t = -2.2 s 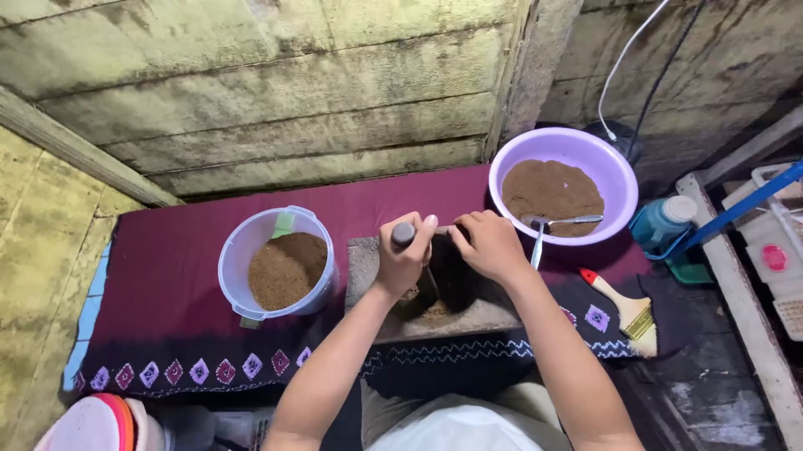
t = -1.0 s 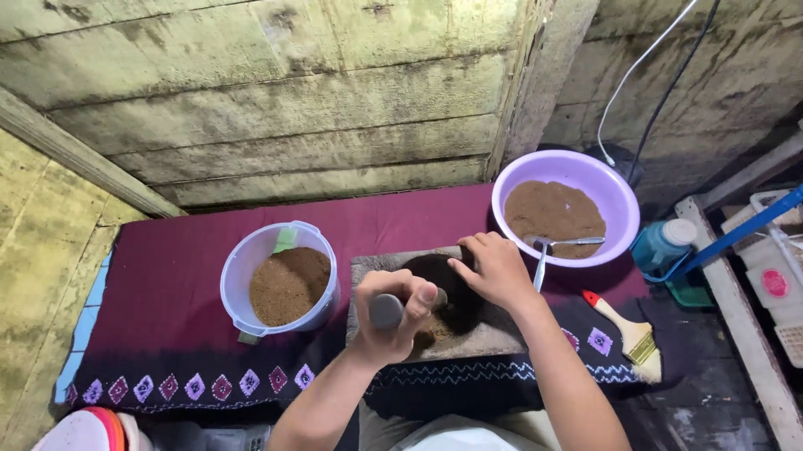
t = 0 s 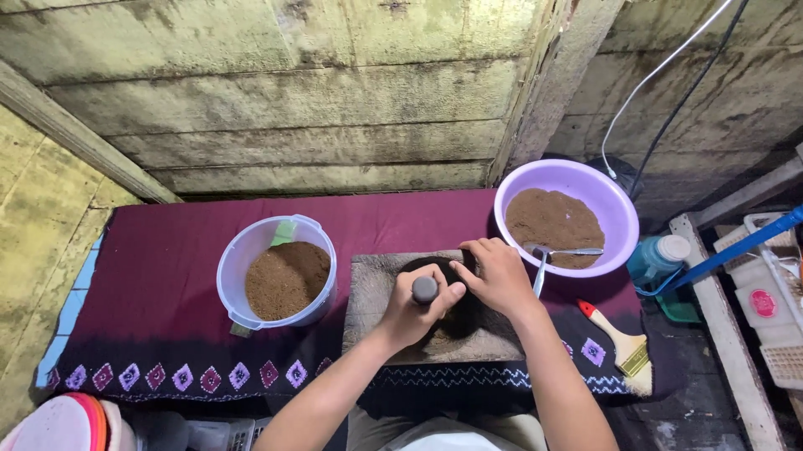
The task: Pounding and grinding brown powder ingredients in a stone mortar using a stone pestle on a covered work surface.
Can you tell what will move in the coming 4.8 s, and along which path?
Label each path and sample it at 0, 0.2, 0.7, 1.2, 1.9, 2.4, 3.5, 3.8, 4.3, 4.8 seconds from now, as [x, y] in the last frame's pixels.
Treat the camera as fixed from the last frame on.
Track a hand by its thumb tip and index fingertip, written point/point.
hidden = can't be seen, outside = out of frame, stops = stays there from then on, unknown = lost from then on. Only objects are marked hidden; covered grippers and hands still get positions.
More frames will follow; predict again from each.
dark gray stone pestle: [435, 302] [430, 305] [416, 297] [430, 304] [441, 311] [434, 299] [434, 308] [421, 301] [425, 299] [435, 300]
left hand: [461, 283]/[445, 305] [458, 285]/[436, 317] [450, 278]/[429, 302] [460, 288]/[436, 322] [473, 300]/[449, 329] [462, 279]/[448, 298] [459, 286]/[444, 322] [456, 270]/[441, 309] [443, 264]/[430, 300] [466, 282]/[447, 304]

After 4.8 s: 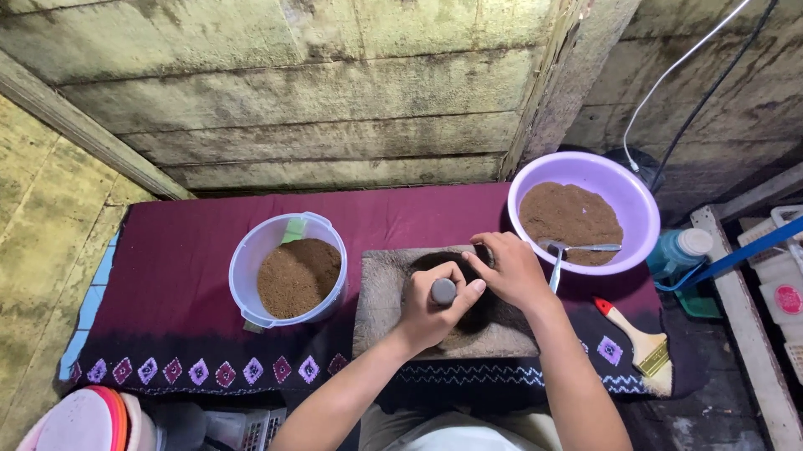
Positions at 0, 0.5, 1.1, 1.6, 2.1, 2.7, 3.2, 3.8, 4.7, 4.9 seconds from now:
dark gray stone pestle: [448, 298] [429, 292] [434, 294] [438, 289] [428, 279] [435, 288] [445, 277] [433, 283] [444, 282] [458, 273]
left hand: [480, 280]/[460, 303] [467, 255]/[451, 296] [465, 259]/[449, 292] [467, 266]/[448, 285] [462, 245]/[440, 279] [460, 249]/[443, 287] [475, 270]/[467, 264] [463, 252]/[451, 284] [482, 234]/[464, 268] [491, 255]/[475, 257]
right hand: [467, 257]/[471, 245] [469, 264]/[470, 245] [474, 261]/[468, 241] [471, 260]/[469, 244] [466, 255]/[470, 242] [466, 253]/[468, 244] [466, 258]/[469, 242] [472, 255]/[470, 239] [471, 259]/[478, 252] [484, 259]/[476, 249]

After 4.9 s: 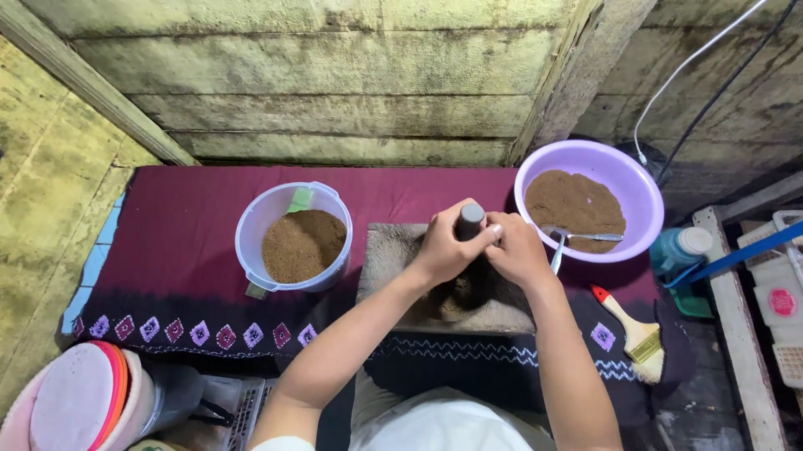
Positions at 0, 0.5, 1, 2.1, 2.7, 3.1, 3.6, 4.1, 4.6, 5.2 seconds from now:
dark gray stone pestle: [464, 246] [445, 243] [458, 262] [444, 254] [454, 262] [453, 255] [444, 274] [453, 278] [457, 258] [448, 255]
left hand: [498, 229]/[482, 231] [483, 202]/[471, 244] [485, 222]/[471, 258] [482, 224]/[466, 259] [479, 224]/[464, 259] [493, 247]/[481, 245] [476, 239]/[460, 274] [483, 261]/[464, 286] [498, 244]/[473, 261] [485, 224]/[468, 258]
right hand: [488, 237]/[481, 228] [473, 236]/[478, 225] [474, 236]/[479, 225] [479, 240]/[476, 221] [476, 232]/[478, 222] stops

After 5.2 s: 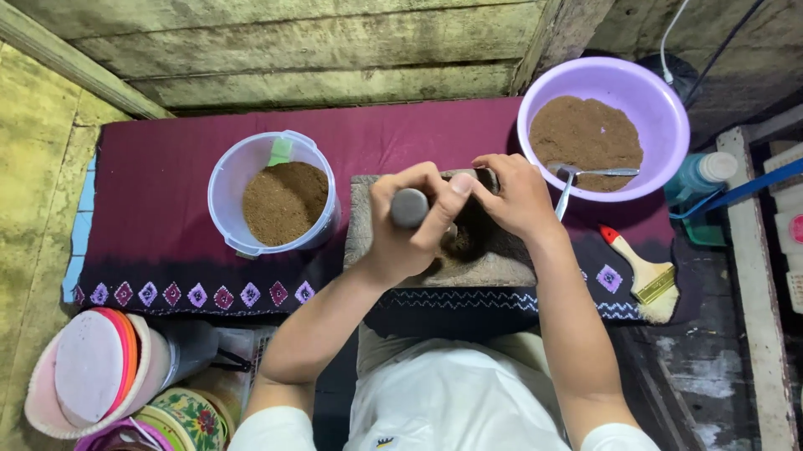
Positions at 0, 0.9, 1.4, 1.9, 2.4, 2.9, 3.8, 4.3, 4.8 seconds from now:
dark gray stone pestle: [428, 218] [419, 219] [458, 233] [471, 216] [441, 227] [454, 232] [453, 229] [414, 208] [415, 230]
left hand: [471, 178]/[452, 220] [460, 188]/[437, 228] [495, 215]/[470, 249] [506, 211]/[495, 210] [456, 204]/[442, 254] [488, 207]/[465, 242] [482, 203]/[456, 240] [426, 169]/[411, 215] [442, 209]/[415, 255]

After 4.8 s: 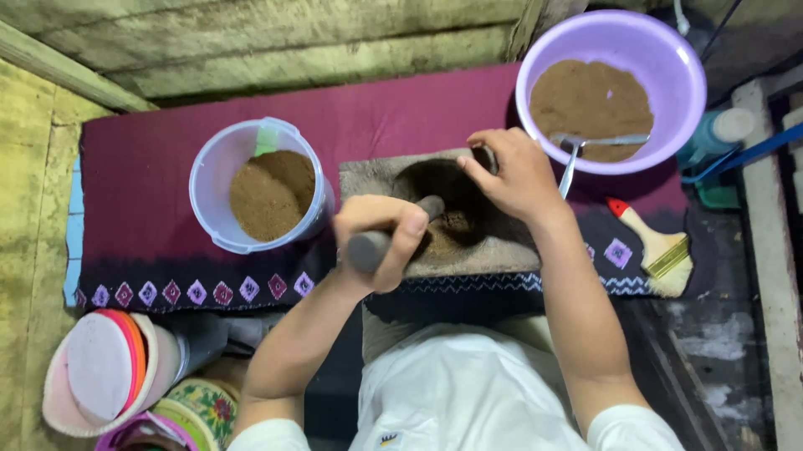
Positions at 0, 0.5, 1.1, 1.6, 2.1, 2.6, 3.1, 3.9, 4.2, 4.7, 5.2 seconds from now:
dark gray stone pestle: [400, 229] [414, 220] [423, 223] [435, 229] [453, 217] [422, 201] [426, 207] [437, 184] [431, 176] [416, 182] [405, 197]
left hand: [428, 205]/[403, 256] [435, 190]/[416, 236] [450, 205]/[423, 236] [461, 200]/[432, 247] [485, 194]/[461, 226] [444, 170]/[424, 216] [450, 168]/[434, 218] [473, 141]/[459, 169] [467, 147]/[455, 165] [399, 146]/[448, 166] [404, 139]/[420, 164]
right hand: [463, 161]/[468, 144] [463, 159]/[468, 143] [461, 162]/[466, 146] [465, 164]/[469, 148] [463, 160]/[468, 144] [464, 160]/[470, 145] [464, 162]/[470, 144] [471, 143]/[469, 132] [460, 161]/[466, 103] [386, 155]/[406, 28] [388, 115]/[378, 81]

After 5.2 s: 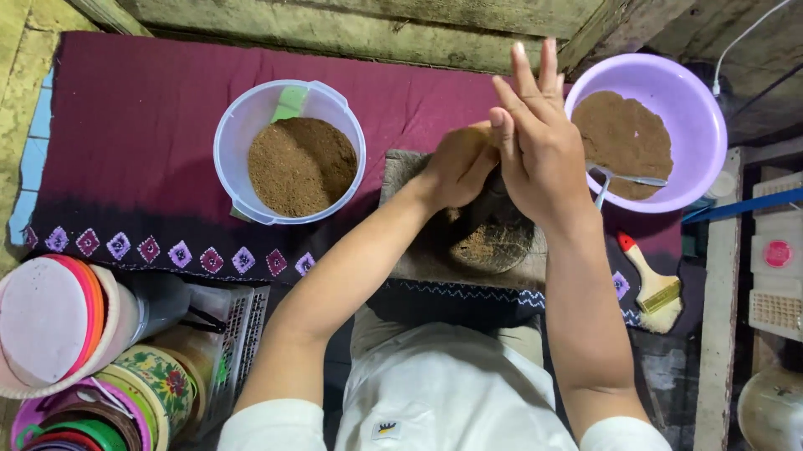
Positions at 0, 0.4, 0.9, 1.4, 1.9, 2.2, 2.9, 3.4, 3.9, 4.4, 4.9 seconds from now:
dark gray stone pestle: [484, 200] [509, 224] [502, 249] [535, 266] [517, 263] [540, 282] [543, 299] [502, 275] [495, 252] [523, 293] [491, 251]
left hand: [502, 141]/[499, 168] [507, 147]/[471, 159] [507, 164]/[471, 171] [508, 157]/[459, 181] [505, 163]/[467, 174] [499, 160]/[463, 174] [506, 156]/[460, 178] [503, 166]/[465, 175] [504, 170]/[466, 173] [505, 169]/[468, 173] [503, 167]/[467, 163]
right hand: [495, 112]/[491, 74] [522, 182]/[515, 188] [505, 217]/[504, 251] [624, 300]/[647, 306] [547, 253]/[563, 300] [604, 342]/[604, 367] [642, 374]/[626, 376] [518, 285]/[516, 311] [541, 255]/[515, 265] [597, 342]/[584, 351] [526, 252]/[503, 263]

